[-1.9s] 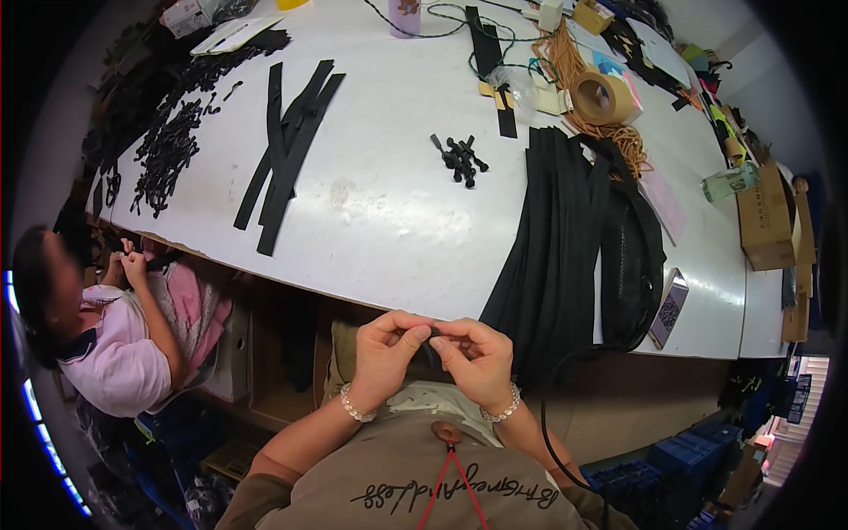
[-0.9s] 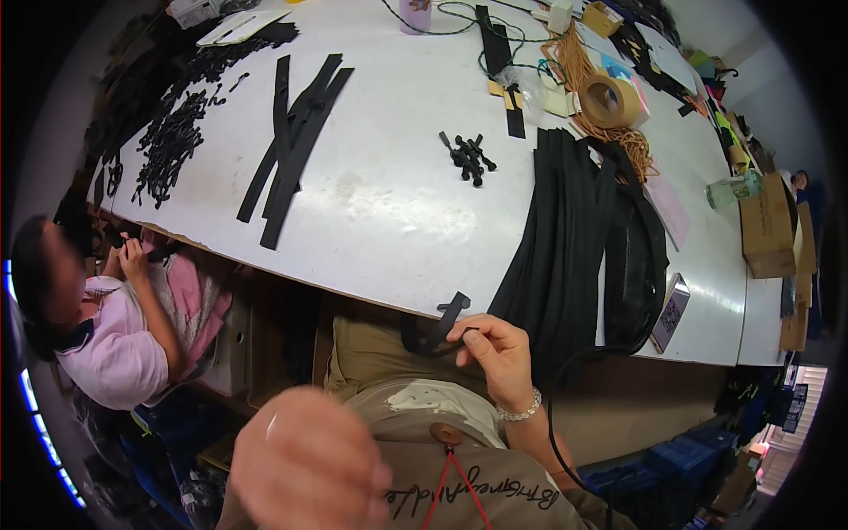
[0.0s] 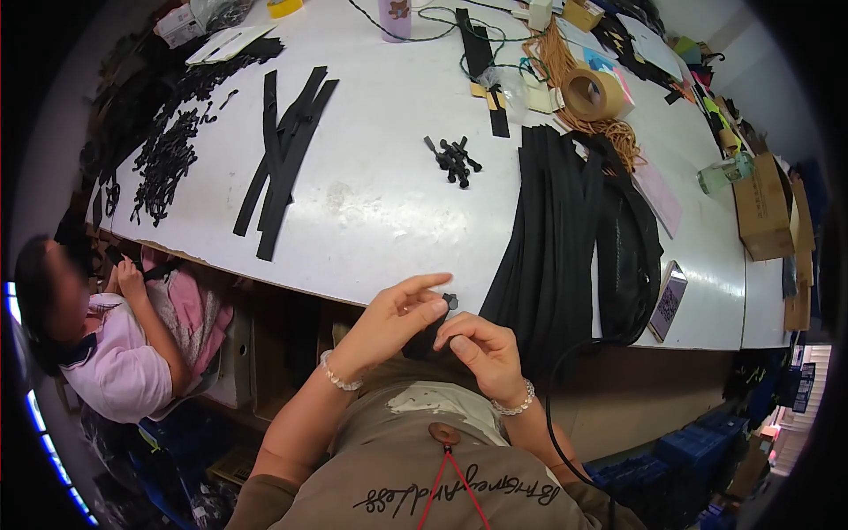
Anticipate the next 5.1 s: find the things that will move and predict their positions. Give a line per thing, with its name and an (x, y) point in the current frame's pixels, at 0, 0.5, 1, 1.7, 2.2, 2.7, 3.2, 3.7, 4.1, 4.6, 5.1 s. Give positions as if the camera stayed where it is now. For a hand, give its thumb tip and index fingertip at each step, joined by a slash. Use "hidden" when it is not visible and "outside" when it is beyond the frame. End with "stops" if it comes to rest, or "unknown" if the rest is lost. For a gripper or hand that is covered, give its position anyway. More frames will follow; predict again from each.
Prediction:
black zipper tape: (424, 344) (446, 335) (442, 343) (436, 352) (435, 354) (440, 354) (439, 359) (440, 360) (436, 358) (436, 348) (435, 356)
black zipper slider with pull tab: (449, 302) (455, 324) hidden hidden hidden (445, 339) (434, 320) (440, 313) (441, 310) hidden hidden
left hand: (438, 306)/(441, 277) (446, 324)/(453, 305) (436, 323)/(445, 318) (439, 332)/(446, 330) (438, 334)/(445, 327) (437, 349)/(444, 331) (436, 351)/(438, 333) (437, 355)/(437, 333) (436, 345)/(447, 328) (433, 323)/(442, 317) (433, 330)/(441, 328)
right hand: (455, 341)/(445, 342) (467, 326)/(463, 329) (456, 338)/(455, 345) (454, 345)/(454, 354) (455, 343)/(453, 347) (457, 349)/(460, 352) (449, 352)/(454, 341) (453, 348)/(455, 338) (452, 346)/(455, 337) (454, 338)/(454, 343) (448, 343)/(450, 353)

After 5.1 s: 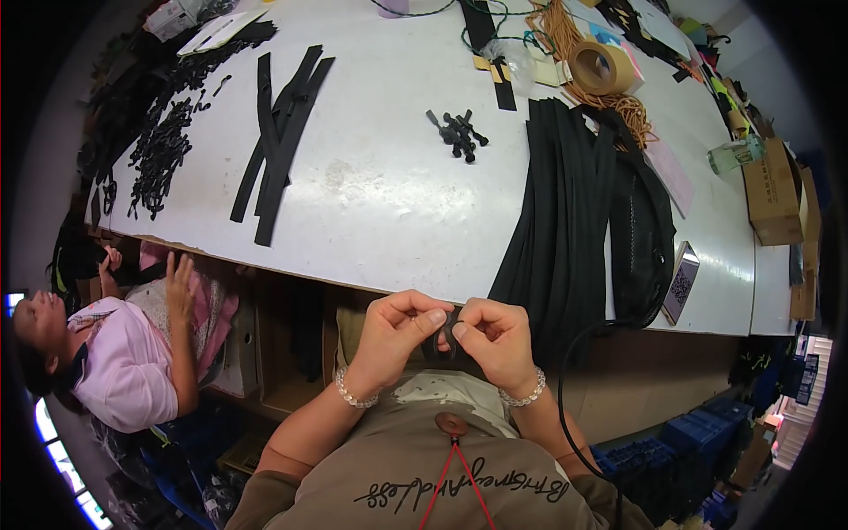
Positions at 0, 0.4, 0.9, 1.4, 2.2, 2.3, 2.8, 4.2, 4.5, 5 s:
left hand: (441, 315)/(449, 312) (441, 320)/(447, 319) (443, 325)/(449, 325) (436, 321)/(442, 311) (440, 340)/(445, 333) (441, 340)/(444, 329) (434, 343)/(434, 337) (436, 319)/(449, 306) stops

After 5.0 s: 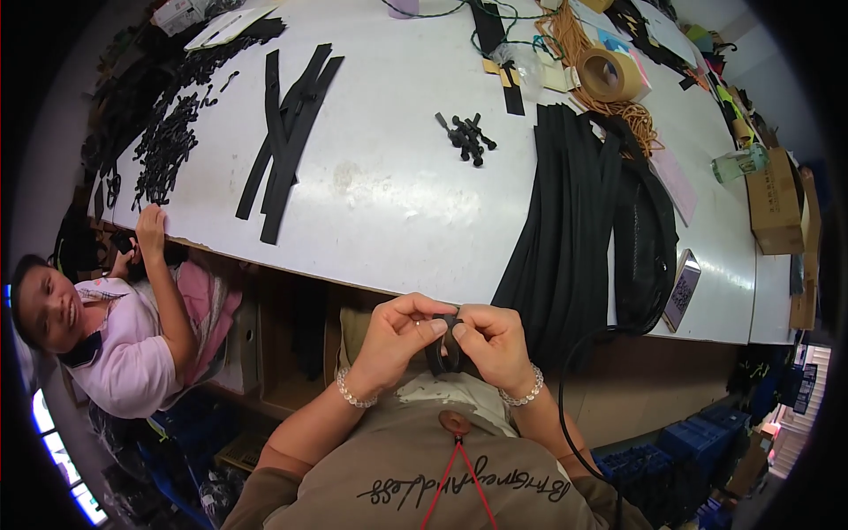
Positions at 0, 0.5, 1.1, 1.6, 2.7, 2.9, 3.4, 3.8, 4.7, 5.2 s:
black zipper tape: (448, 347) (447, 353) (449, 354) (450, 352) (442, 337) (448, 350) (447, 329) (445, 330) (448, 339) (446, 342)
left hand: (444, 326)/(451, 315) (444, 332)/(451, 320) (440, 343)/(437, 332) (440, 343)/(441, 330) (443, 338)/(447, 325) (446, 335)/(450, 324) (444, 322)/(453, 302) (439, 309)/(451, 291) (444, 322)/(457, 307) (442, 327)/(453, 314)
right hand: (456, 330)/(466, 346) (461, 330)/(468, 345) (462, 337)/(466, 329) (462, 343)/(466, 335) (460, 339)/(465, 330) (461, 335)/(469, 325) (455, 332)/(458, 324) (462, 322)/(461, 334) stops

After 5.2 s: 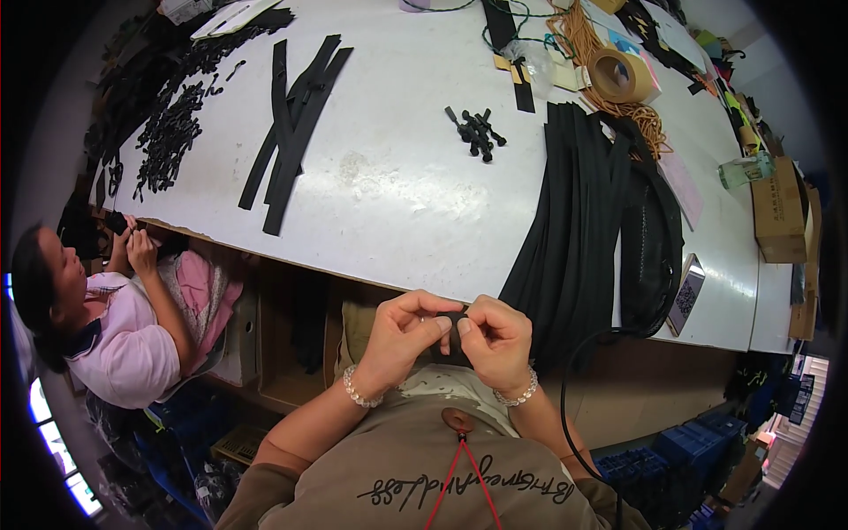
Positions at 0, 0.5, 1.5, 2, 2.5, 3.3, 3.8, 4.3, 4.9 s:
black zipper slider with pull tab: hidden hidden (453, 310) (452, 325) (450, 329) (447, 315) hidden hidden hidden
left hand: (447, 323)/(458, 311) (442, 329)/(443, 319) (447, 316)/(447, 313) (442, 339)/(440, 330) (440, 340)/(441, 324) (444, 321)/(446, 317) (449, 312)/(450, 310) stops
right hand: (463, 323)/(471, 335) (458, 332)/(456, 335) (463, 318)/(462, 318) (459, 340)/(459, 336) (458, 340)/(458, 338) (456, 323)/(463, 330) (464, 313)/(463, 320) stops

